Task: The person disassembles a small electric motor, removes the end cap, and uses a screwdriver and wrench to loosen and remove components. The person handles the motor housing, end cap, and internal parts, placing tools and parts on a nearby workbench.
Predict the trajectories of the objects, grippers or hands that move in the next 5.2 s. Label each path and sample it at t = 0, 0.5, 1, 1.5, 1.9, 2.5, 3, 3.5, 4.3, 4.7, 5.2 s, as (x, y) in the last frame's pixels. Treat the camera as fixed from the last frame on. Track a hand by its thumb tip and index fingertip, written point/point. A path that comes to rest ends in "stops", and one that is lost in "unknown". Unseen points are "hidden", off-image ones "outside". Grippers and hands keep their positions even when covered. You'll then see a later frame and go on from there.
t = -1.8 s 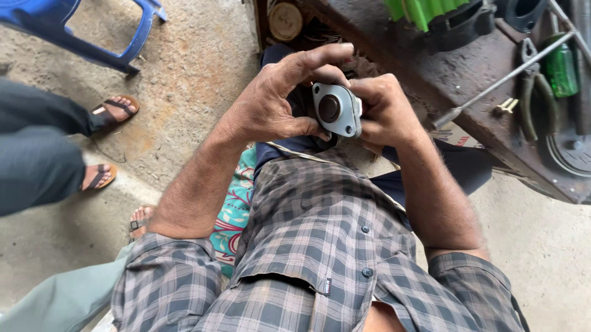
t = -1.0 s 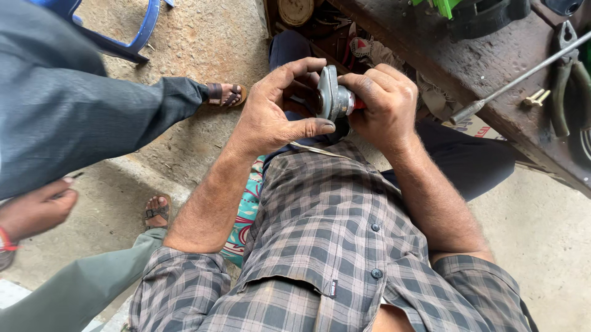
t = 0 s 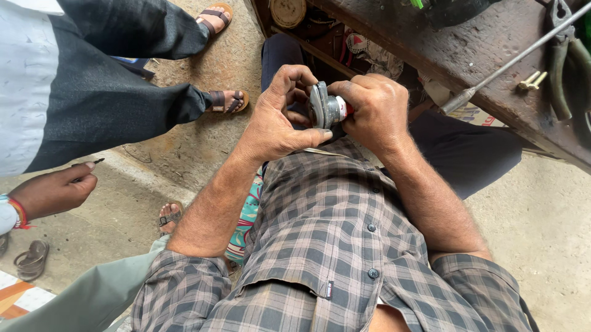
black flanged housing with red hose connector: (332, 108) (333, 108) (333, 107) (333, 107) (347, 92) (398, 97) (519, 129) (410, 120) (380, 126) (386, 127) (466, 108)
white oval end cap with spoked valve: (316, 106) (316, 107) (316, 107) (316, 105) (303, 123) (264, 112) (252, 120) (259, 125) (254, 138) (248, 131) (199, 137)
left hand: (327, 137)/(315, 82) (327, 137)/(314, 83) (330, 135)/(314, 84) (336, 130)/(314, 85) (321, 123)/(312, 89) (253, 103)/(272, 72) (241, 110)/(257, 82) (233, 112)/(263, 73) (237, 124)/(257, 76) (232, 117)/(251, 72) (183, 130)/(183, 113)
right hand: (338, 105)/(332, 88) (339, 104)/(333, 89) (339, 103)/(335, 86) (337, 99)/(332, 88) (362, 84)/(352, 74) (389, 96)/(386, 92) (481, 118)/(489, 112) (388, 124)/(391, 122) (350, 130)/(351, 119) (358, 131)/(360, 123) (434, 127)/(432, 110)

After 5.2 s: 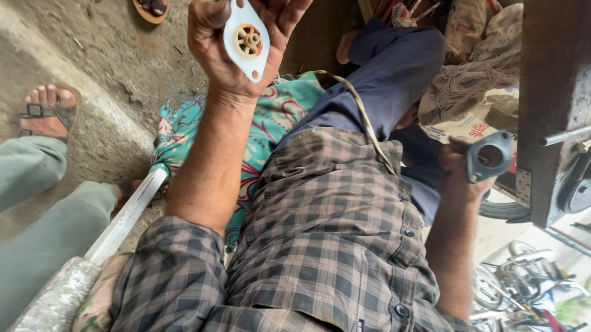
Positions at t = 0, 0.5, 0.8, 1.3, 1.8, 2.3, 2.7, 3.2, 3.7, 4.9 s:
black flanged housing with red hose connector: (489, 157) (489, 146) (417, 119) (384, 100) (387, 104) (442, 134) (429, 185) (432, 132) (417, 146) (396, 150)
white oval end cap with spoked valve: (247, 40) (278, 15) (286, 64) (309, 79) (347, 115) (303, 46) (315, 46) (357, 60) hidden (410, 144)
left hand: (218, 8)/outside outside (271, 31)/outside (303, 48)/outside (367, 75)/(399, 58) (323, 19)/outside (333, 18)/(356, 2) (383, 36)/(394, 29) (429, 153)/(451, 146) (421, 136)/(419, 140)
right hand: (450, 158)/(457, 143) (447, 130)/(471, 121) (394, 121)/(401, 115) (358, 99)/(368, 101) (365, 107)/(373, 106) (409, 133)/(420, 129) (399, 178)/(409, 174) (409, 129)/(419, 125) (407, 137)/(418, 131) (390, 143)/(393, 140)

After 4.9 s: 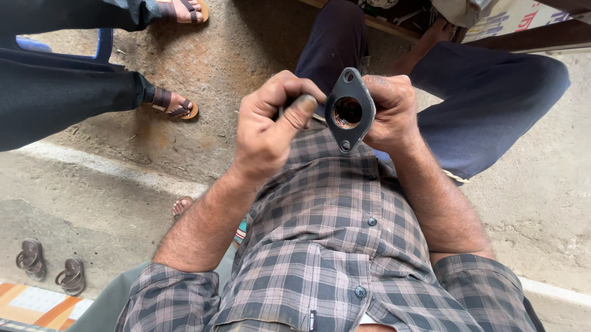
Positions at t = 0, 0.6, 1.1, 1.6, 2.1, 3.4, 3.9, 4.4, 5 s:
black flanged housing with red hose connector: (351, 111) (425, 48) outside outside outside outside outside outside outside
white oval end cap with spoked valve: (309, 114) (273, 118) (283, 104) (418, 70) (404, 30) (344, 69) (341, 74) (334, 67) (371, 76)
left hand: (313, 99)/(319, 102) (268, 72)/(280, 72) (277, 60)/(292, 65) (470, 18)/(468, 19) outside outside (281, 3)/outside outside (372, 54)/outside
right hand: (332, 112)/(342, 103) (416, 79)/(425, 49) outside outside outside outside outside (406, 58)/(437, 25) (354, 122)/(394, 49)

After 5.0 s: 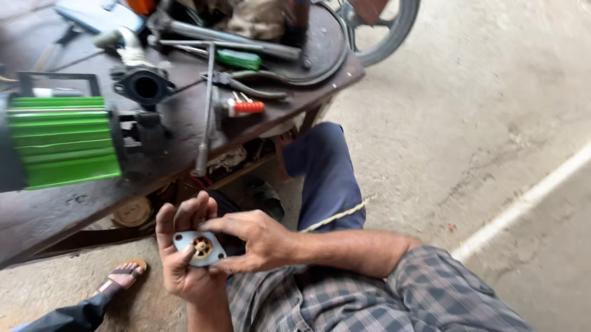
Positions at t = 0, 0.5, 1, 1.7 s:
left hand: (187, 244)/(172, 199) (179, 243)/(175, 216) (190, 246)/(187, 222) (204, 258)/(191, 234)
right hand: (217, 272)/(202, 227) (213, 260)/(197, 226) (219, 265)/(217, 243) (229, 246)/(227, 232)

